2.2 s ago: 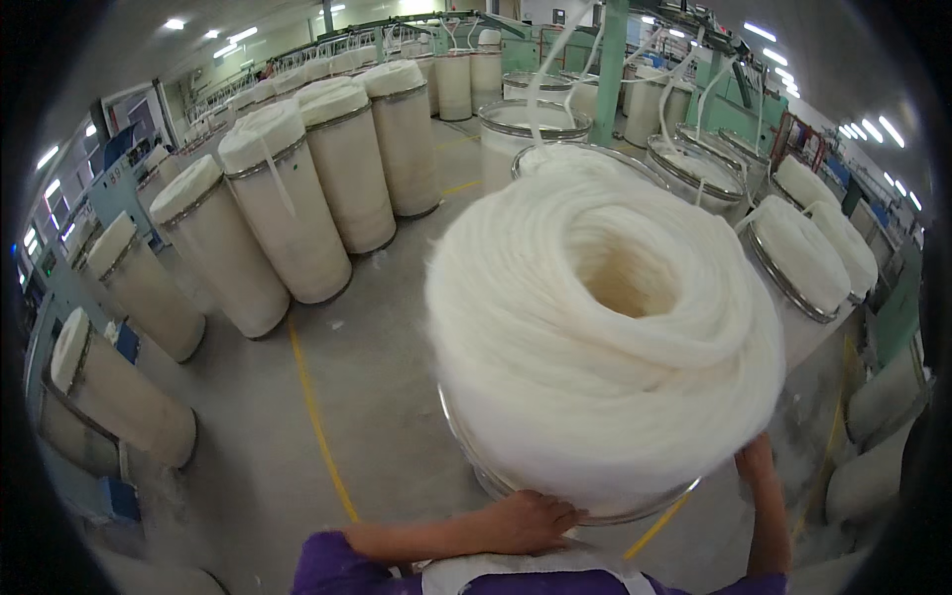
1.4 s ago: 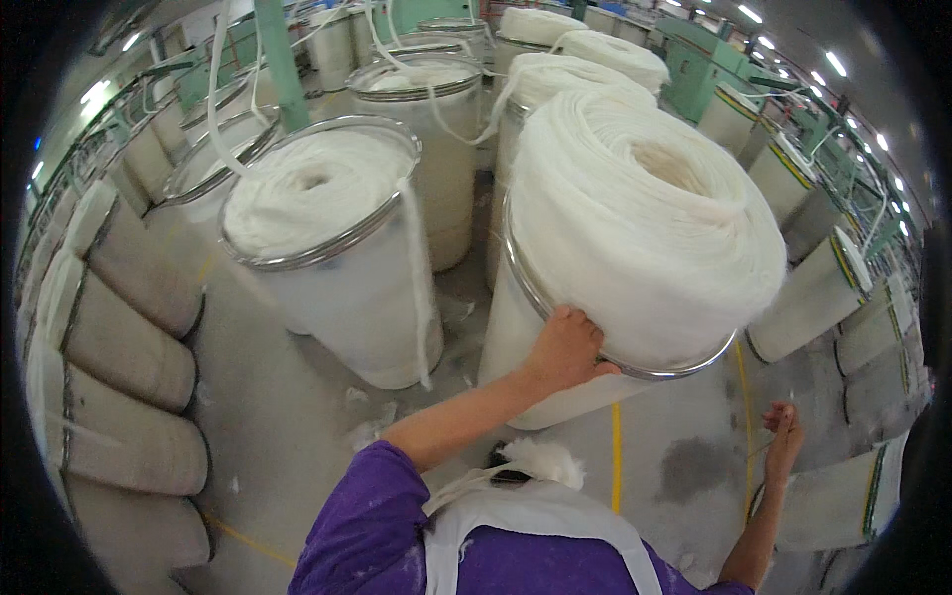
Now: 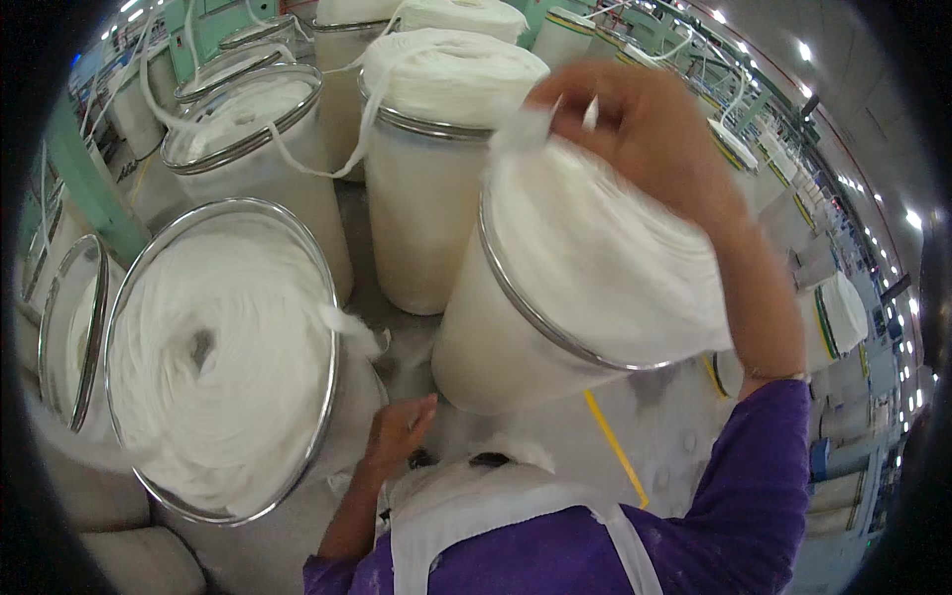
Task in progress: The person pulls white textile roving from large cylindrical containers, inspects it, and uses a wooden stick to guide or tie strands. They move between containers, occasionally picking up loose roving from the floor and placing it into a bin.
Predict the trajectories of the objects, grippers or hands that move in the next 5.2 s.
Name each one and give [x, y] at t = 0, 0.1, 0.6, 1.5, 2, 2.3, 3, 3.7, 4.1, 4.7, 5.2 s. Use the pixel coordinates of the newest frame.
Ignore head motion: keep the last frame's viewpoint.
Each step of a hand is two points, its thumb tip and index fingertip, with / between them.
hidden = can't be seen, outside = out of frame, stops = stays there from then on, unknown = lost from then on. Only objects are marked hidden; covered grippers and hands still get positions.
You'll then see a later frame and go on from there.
long white roving strand: [521, 141] [473, 273] [537, 316] [545, 249] [545, 249] [545, 249] [545, 249] [545, 249] [545, 249] [559, 349] [572, 348]
short white roving tail: [354, 330] [354, 330] [354, 330] [354, 330] [352, 347] [372, 359] [380, 377] [383, 372] [381, 368] [394, 365] [392, 353]
left hand: [430, 414]/[429, 403] [424, 384]/[424, 372] [557, 349]/[554, 327] [368, 377]/[344, 366] [404, 369]/[410, 363] [420, 381]/[438, 374] [415, 375]/[429, 378] [393, 395]/[415, 381] [418, 401]/[434, 392] [442, 412]/[461, 409] [456, 403]/[464, 390]
right hand: [565, 139]/[554, 121] [548, 350]/[524, 340] [537, 439]/[538, 420] [551, 479]/[549, 482] [546, 466]/[549, 447] [473, 439]/[468, 416] [471, 459]/[477, 453] [541, 463]/[548, 460] [532, 403]/[533, 398] [464, 372]/[471, 377] [481, 393]/[483, 376]

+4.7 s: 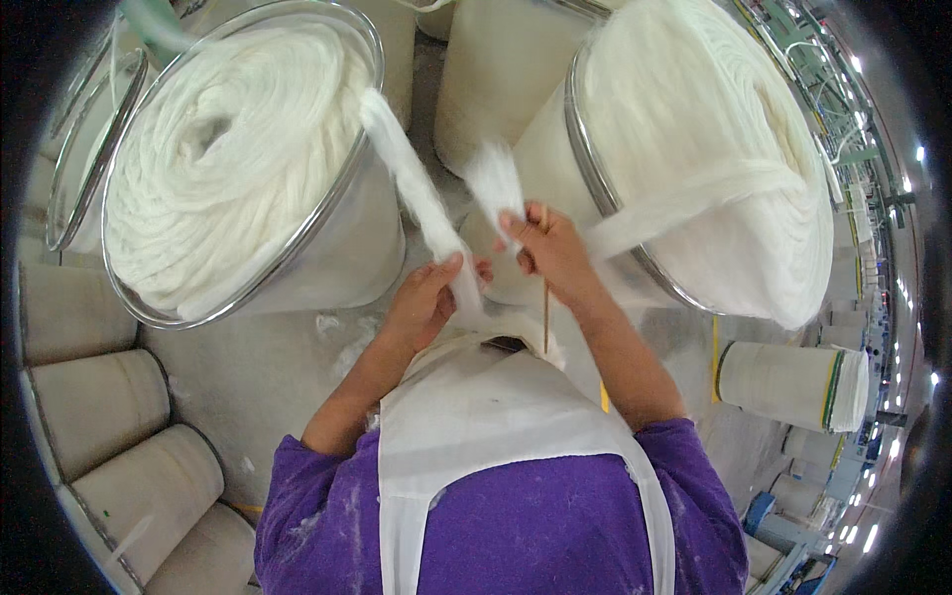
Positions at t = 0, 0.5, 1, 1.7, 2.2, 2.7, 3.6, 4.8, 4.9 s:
thin wooden stick: [546, 305] [550, 303] [538, 270] [493, 211] [452, 160] [394, 118] hidden [519, 213] [499, 220]
long white roving strand: [617, 231] [633, 236] [640, 225] [612, 271] [621, 270] [618, 278] [598, 256] [689, 210] [678, 221]
short white roving tail: [421, 201] [435, 183] [439, 181] [473, 162] [481, 179] [487, 187] [424, 157] [393, 169] [393, 171]
left hand: [456, 259]/[478, 265] [476, 250]/[490, 241] [492, 235]/[489, 196] [509, 257]/[509, 227] [491, 256]/[481, 226] [471, 241]/[478, 226] [448, 206]/[463, 200] [477, 190]/[502, 219] [479, 240]/[473, 252]
right hand: [499, 216]/[503, 228] [509, 248]/[518, 233] [505, 271]/[517, 253] [401, 54]/[405, 93] [444, 190]/[420, 150] [423, 188]/[419, 157] [398, 150]/[393, 141] [507, 231]/[517, 220] [497, 243]/[510, 239]

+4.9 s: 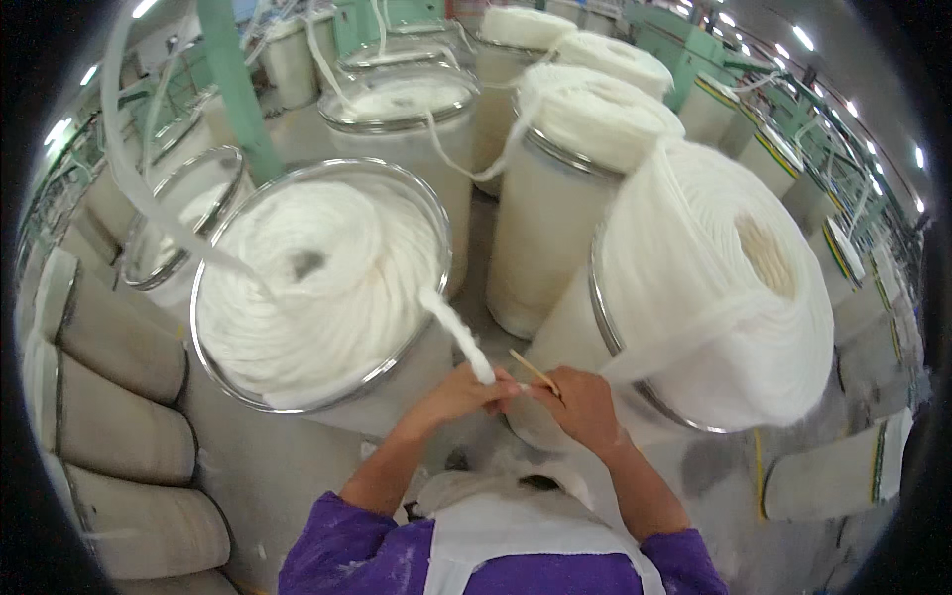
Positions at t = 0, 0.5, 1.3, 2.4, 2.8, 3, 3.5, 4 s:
wad of white waste roving: [543, 470] hidden hidden [242, 371] [236, 331] [232, 308] [222, 261] [179, 236]
long white roving strand: [632, 364] [606, 411] [346, 485] hidden hidden hidden hidden hidden
short white roving tail: [461, 336] [451, 354] [293, 403] hidden hidden hidden hidden hidden
left hand: [518, 387]/[514, 396] [520, 378]/[526, 377] [192, 483]/[213, 479] [113, 379]/[121, 384] [117, 272]/[123, 278] [121, 248]/[125, 253] [120, 225]/[124, 229] [122, 208]/[123, 212]
right hand: [532, 389]/[543, 386] [546, 352]/[544, 367] [280, 504]/[284, 498] [171, 361]/[176, 363] [170, 310]/[174, 311] [167, 287]/[170, 288] [163, 242]/[165, 244] [143, 195]/[141, 196]

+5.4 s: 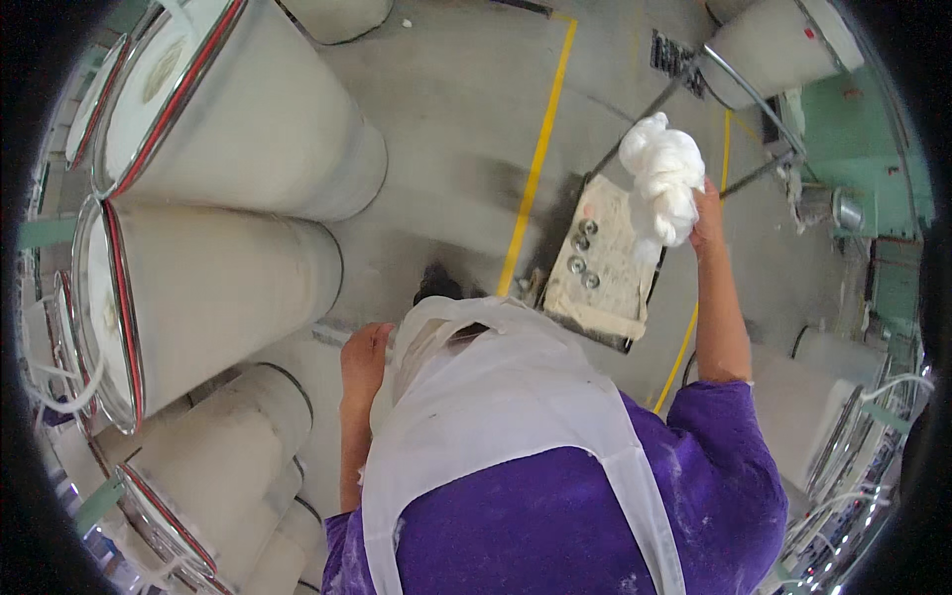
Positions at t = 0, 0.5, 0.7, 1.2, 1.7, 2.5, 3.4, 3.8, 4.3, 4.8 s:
thin wooden stick: hidden hidden hidden hidden hidden outside hidden hidden hidden [62, 249]
wad of white waste roving: [662, 178] [606, 36] [573, 17] outside outside outside hidden hidden hidden hidden
left hand: [385, 327]/[385, 328] [375, 65]/[374, 76] [380, 4]/[379, 15] outside outside outside/[200, 8] [197, 69]/[203, 71] [156, 115]/[158, 119] [105, 179]/[109, 183] [68, 309]/[71, 319]
right hand: [680, 182]/[676, 161] outside outside outside outside outside [132, 47]/[136, 49] [115, 70]/[121, 69] [74, 167]/[78, 167] [61, 251]/[65, 251]

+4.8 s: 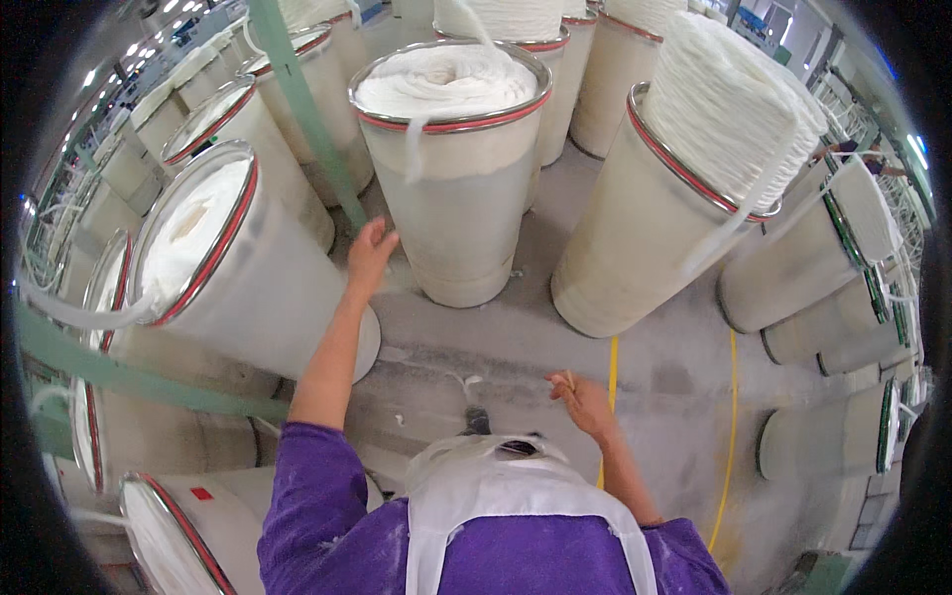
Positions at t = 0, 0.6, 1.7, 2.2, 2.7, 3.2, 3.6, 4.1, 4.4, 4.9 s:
thin wooden stick: [570, 387] [531, 189] [510, 108] [478, 70] [454, 46] [436, 42] [442, 44] [473, 53] [495, 61] [539, 80]
partly filled red-rimmed roving can: [454, 164] [454, 164] [438, 149] [416, 143] [387, 139] [372, 144] [378, 152] [362, 152] [366, 151] [376, 143]
full red-rimmed roving can: [513, 30] [513, 30] [513, 30] [513, 30] [527, 5] [509, 16] [505, 26] [500, 35] [520, 45] [544, 45]
short white roving tail: [415, 149] [494, 165] [442, 21] stops
left hand: [395, 238]/[381, 224] [491, 238]/[483, 238] [399, 137]/[380, 130] [435, 122]/[428, 119] [431, 117]/[417, 112] [405, 122]/[390, 123] [387, 138]/[372, 136] [381, 136]/[364, 141] [391, 140]/[373, 142] [422, 125]/[403, 130]
right hand: [560, 380]/[555, 380] [521, 188]/[505, 203] [497, 100]/[503, 108] [502, 84]/[502, 100] [457, 50]/[462, 50] [444, 45]/[448, 44] [450, 44]/[455, 45] [509, 60]/[512, 60] [565, 64]/[568, 68] [533, 70]/[538, 78]

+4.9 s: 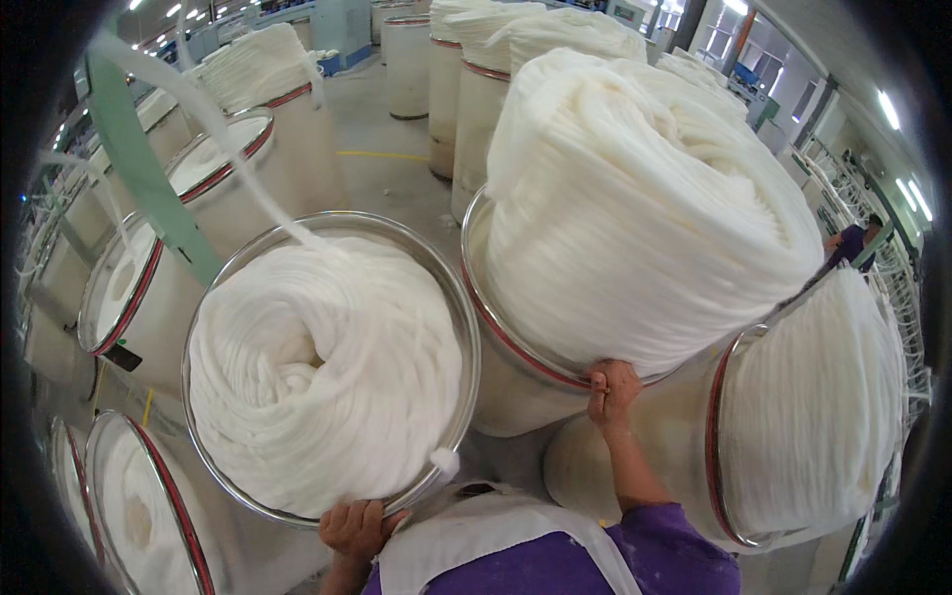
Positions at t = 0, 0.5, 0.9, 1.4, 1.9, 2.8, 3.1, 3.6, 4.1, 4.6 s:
thin wooden stick: [602, 396] [690, 356] [659, 178] [564, 563] [579, 543] [607, 502] [664, 487] [608, 500] [565, 507] [532, 510]
full red-rimmed roving can: [607, 253] [621, 284] stops
short white roving tail: [443, 464] [443, 464] [443, 464] [443, 464] [443, 464] [443, 464] [443, 464] [443, 464] [555, 530] [588, 591]
long white roving strand: hidden [609, 218] [615, 215] [572, 466] [605, 451] [641, 423] [637, 407] [613, 400] stops
left hand: [406, 509]/[376, 511] [422, 488]/[413, 472] [423, 494]/[416, 470] [468, 516]/[475, 504] [675, 318]/[652, 301] [570, 549]/[571, 514] [570, 528]/[575, 528] [458, 466]/[443, 442] [499, 455]/[499, 441] [512, 492]/[523, 486]
right hand: [598, 377]/[598, 375] [668, 337]/[667, 334] [628, 202]/[655, 216] [551, 574]/[551, 557] [578, 561]/[576, 549] [582, 515]/[570, 513] [651, 471]/[638, 471] [574, 552]/[569, 554] [573, 560]/[577, 553] [513, 534]/[511, 524]

